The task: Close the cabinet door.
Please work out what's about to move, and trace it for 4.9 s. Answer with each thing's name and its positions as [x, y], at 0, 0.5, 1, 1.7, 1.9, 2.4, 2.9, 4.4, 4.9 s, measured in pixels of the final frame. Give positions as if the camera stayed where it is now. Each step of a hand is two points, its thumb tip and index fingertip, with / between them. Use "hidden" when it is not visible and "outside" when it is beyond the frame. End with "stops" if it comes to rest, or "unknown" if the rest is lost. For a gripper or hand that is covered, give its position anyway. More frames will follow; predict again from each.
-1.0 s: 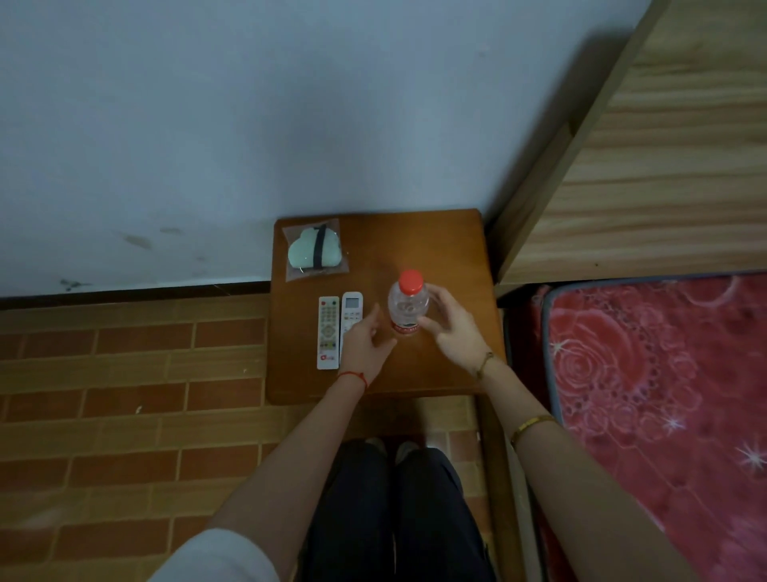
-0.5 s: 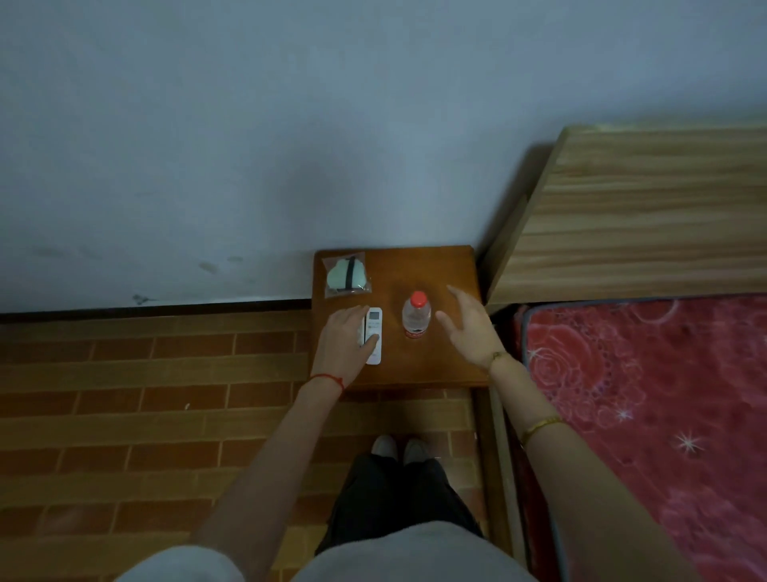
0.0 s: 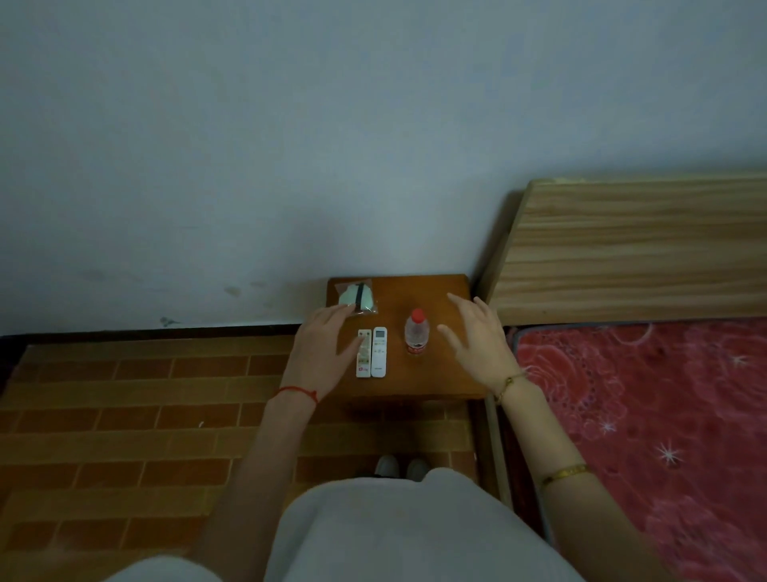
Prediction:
left hand: [361, 335]/[352, 300] [309, 351]/[296, 314] [179, 469]/[146, 436] outside outside outside unknown
right hand: [441, 323]/[452, 293] [405, 325]/[412, 286] [275, 383]/[270, 341] outside outside outside unknown

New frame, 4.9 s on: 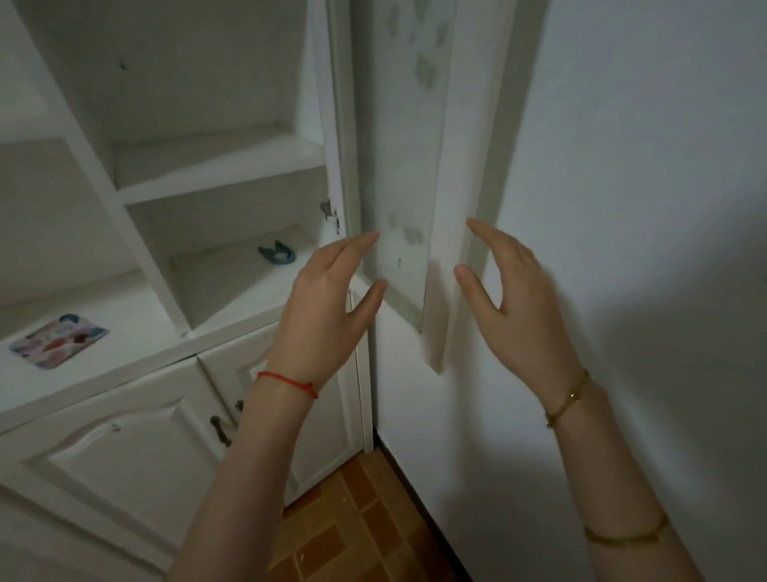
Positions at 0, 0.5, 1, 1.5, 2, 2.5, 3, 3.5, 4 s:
left hand: [381, 280]/[373, 233] [451, 82]/[436, 12] [484, 91]/[467, 9] [467, 109]/[442, 19] [342, 131]/[292, 25] [182, 128]/[108, 41] [82, 113]/[12, 46] [69, 103]/[13, 50] [71, 100]/[19, 50]
right hand: [461, 264]/[472, 221] [521, 56]/outside outside [485, 3]/outside [340, 38]/outside [176, 86]/outside [80, 95]/outside [81, 95]/[31, 1] [89, 95]/[34, 2]

